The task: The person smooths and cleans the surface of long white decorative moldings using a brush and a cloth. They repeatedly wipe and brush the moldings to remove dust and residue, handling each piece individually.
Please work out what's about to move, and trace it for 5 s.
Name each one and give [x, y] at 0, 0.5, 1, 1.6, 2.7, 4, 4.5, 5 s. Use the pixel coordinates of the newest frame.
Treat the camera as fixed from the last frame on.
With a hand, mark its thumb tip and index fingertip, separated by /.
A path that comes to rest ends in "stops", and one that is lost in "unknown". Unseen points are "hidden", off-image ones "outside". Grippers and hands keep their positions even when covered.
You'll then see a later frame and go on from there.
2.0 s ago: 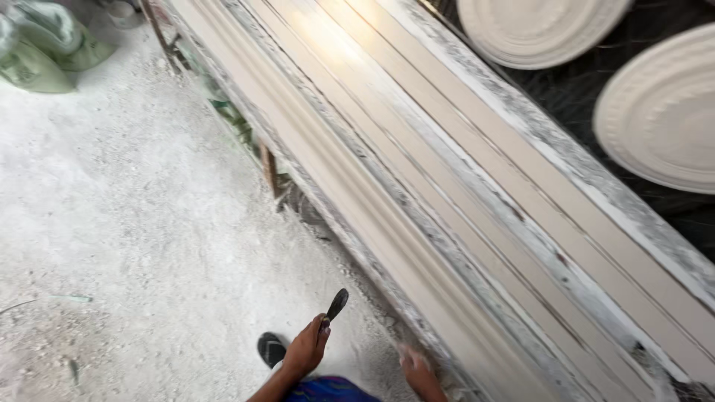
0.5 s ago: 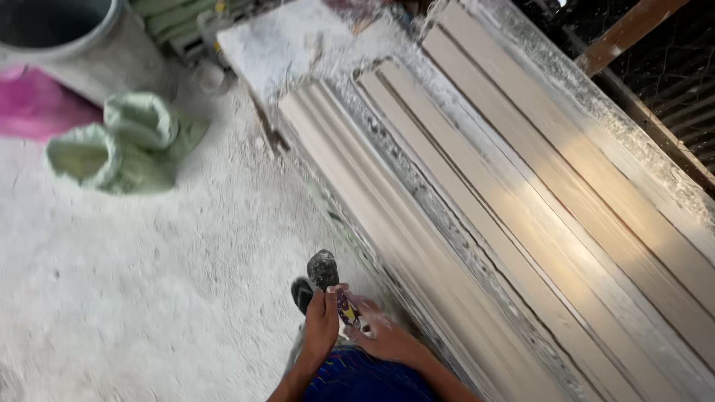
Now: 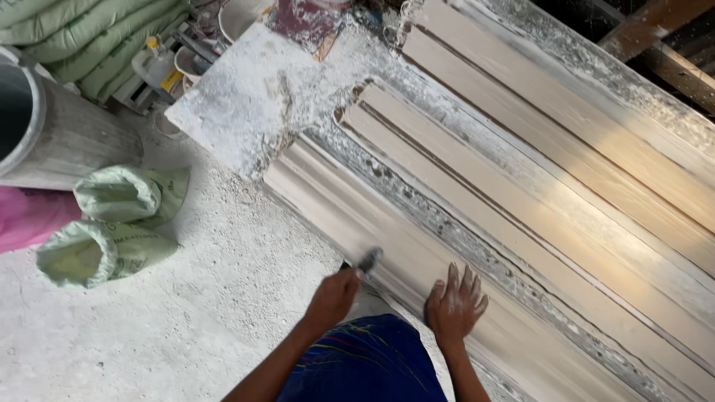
metal putty knife with purple handle: [363, 266] [341, 180] [329, 173] [382, 209] [440, 243] [482, 287] [567, 348] [564, 336]
left hand: [359, 277]/[357, 282] [328, 189]/[325, 179] [313, 165]/[327, 163] [374, 200]/[372, 193] [426, 234]/[437, 233] [477, 284]/[480, 273] [564, 346]/[563, 330] [558, 337]/[569, 336]
right hand: [443, 283]/[457, 266] [447, 280]/[460, 263] [433, 273]/[464, 278] [429, 270]/[457, 277] [518, 340]/[544, 352] [506, 340]/[534, 346] [509, 338]/[538, 353] outside

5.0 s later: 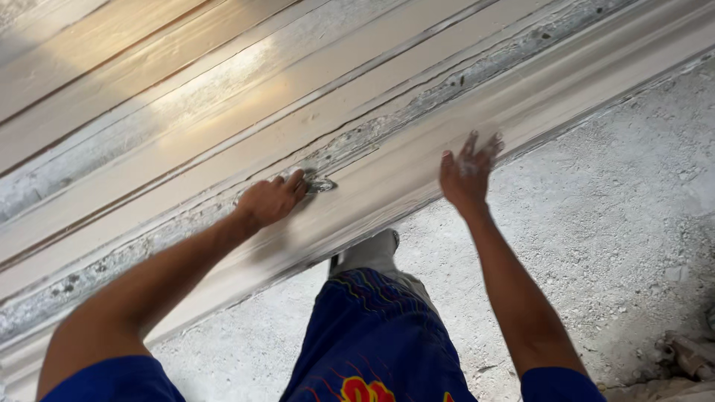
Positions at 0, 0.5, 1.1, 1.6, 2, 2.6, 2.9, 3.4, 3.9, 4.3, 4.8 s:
metal putty knife with purple handle: [313, 185] [452, 114] [548, 81] [651, 3] [640, 23] [656, 33] outside outside outside [630, 187] [614, 250]
left hand: [307, 194]/[318, 178] [435, 127]/[438, 107] [537, 91]/[537, 76] [640, 10]/[632, 2] [632, 27]/[627, 17] [646, 35]/[642, 20] outside outside outside [660, 183]/[631, 190] [641, 245]/[618, 253]
right hand: [449, 150]/[480, 131] [522, 122]/[535, 107] [639, 82]/[660, 63] outside [695, 33]/[713, 9] outside outside outside outside outside [637, 164]/[624, 164]

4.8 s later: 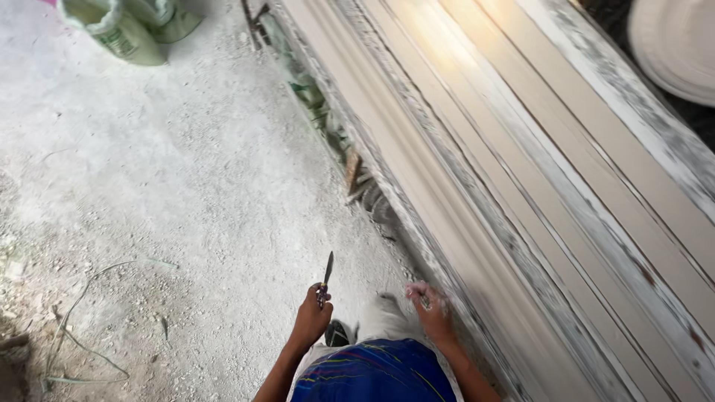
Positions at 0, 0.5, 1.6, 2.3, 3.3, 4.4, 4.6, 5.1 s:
metal putty knife with purple handle: [326, 278] [297, 155] outside outside outside [328, 24] [354, 76] [361, 111]
left hand: [329, 303]/[322, 285] [298, 166]/[292, 150] outside outside outside [307, 17]/[319, 26] [336, 72]/[342, 79] [341, 102]/[344, 107]
right hand: [414, 294]/[414, 284] [349, 128]/[359, 104] outside outside outside/[320, 1] [321, 110]/[338, 120] [333, 115]/[352, 127] [341, 146]/[358, 162]

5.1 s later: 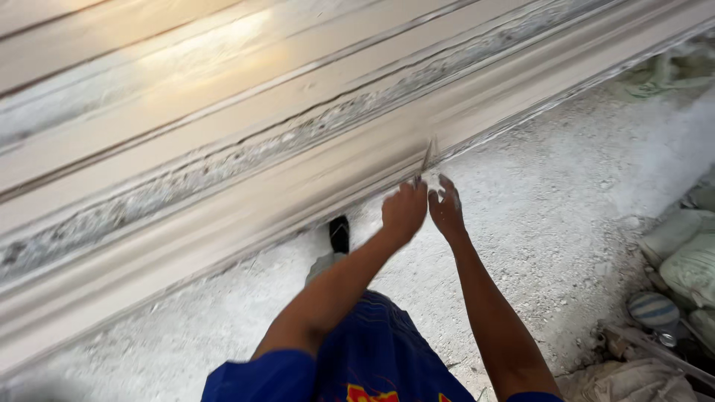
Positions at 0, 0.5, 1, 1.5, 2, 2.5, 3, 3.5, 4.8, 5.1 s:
metal putty knife with purple handle: [425, 165] [430, 169] [406, 176] [448, 156] [500, 139] [608, 85] [591, 88] [611, 83] [690, 39] [711, 44]
left hand: [413, 187]/[411, 185] [424, 195]/[425, 188] [406, 195]/[407, 184] [447, 177]/[443, 169] [493, 163]/[494, 155] [602, 104]/[599, 102] [585, 106]/[573, 113] [601, 110]/[596, 110] [699, 54]/[691, 59] [704, 67]/[706, 60]
right hand: [431, 189]/[441, 172] [490, 157]/[500, 142] [545, 122]/[553, 101] [563, 116]/[571, 92] [590, 107]/[595, 91] [638, 81]/[639, 65] [636, 78]/[640, 58] [653, 66]/[658, 48] [696, 47]/[668, 54] [708, 33]/[685, 39]

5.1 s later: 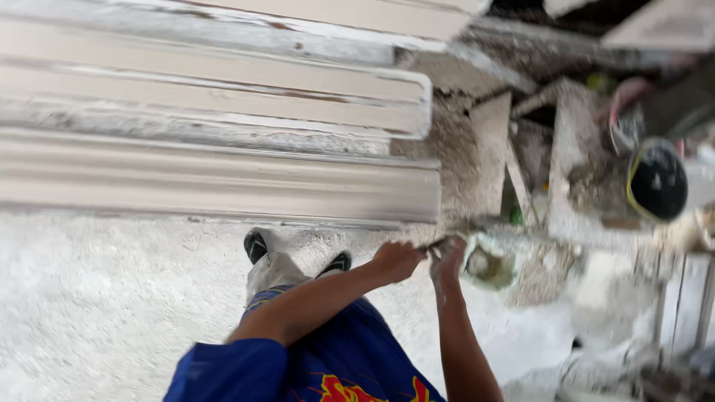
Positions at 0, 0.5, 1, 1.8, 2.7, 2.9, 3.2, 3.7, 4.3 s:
metal putty knife with purple handle: [431, 246] [171, 299] outside outside outside outside outside outside outside
left hand: [408, 264]/[422, 260] [183, 316]/[166, 300] outside outside outside outside outside outside outside
right hand: [462, 239]/[454, 233] [335, 245]/[341, 231] [89, 259]/[91, 244] outside outside outside outside outside outside

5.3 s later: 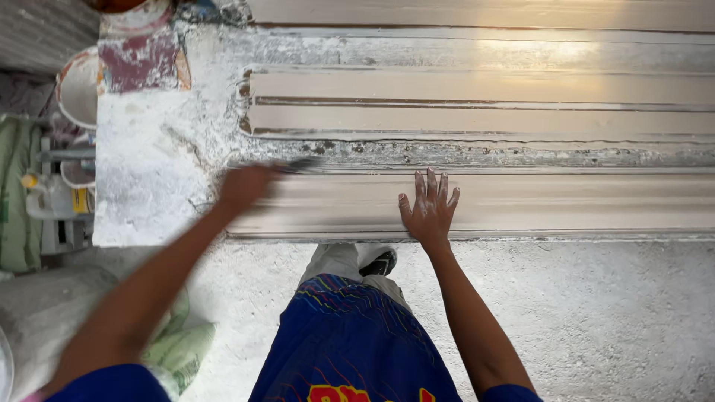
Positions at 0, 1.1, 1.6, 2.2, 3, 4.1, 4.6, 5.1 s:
metal putty knife with purple handle: [288, 168] [268, 191] [353, 187] [393, 180] [294, 179] [446, 185] [495, 179] [482, 165]
left hand: [275, 176]/[275, 170] [231, 209]/[254, 191] [328, 198]/[340, 187] [373, 187]/[375, 182] [287, 186]/[289, 174] [416, 197]/[430, 186] [476, 179]/[470, 175] [473, 170]/[463, 167]
right hand: [403, 197]/[420, 174] [430, 197]/[457, 187] [436, 199]/[467, 190] [451, 202]/[480, 204] [449, 202]/[479, 196] [542, 210]/[571, 200] [545, 208]/[570, 199] [572, 205]/[588, 196]

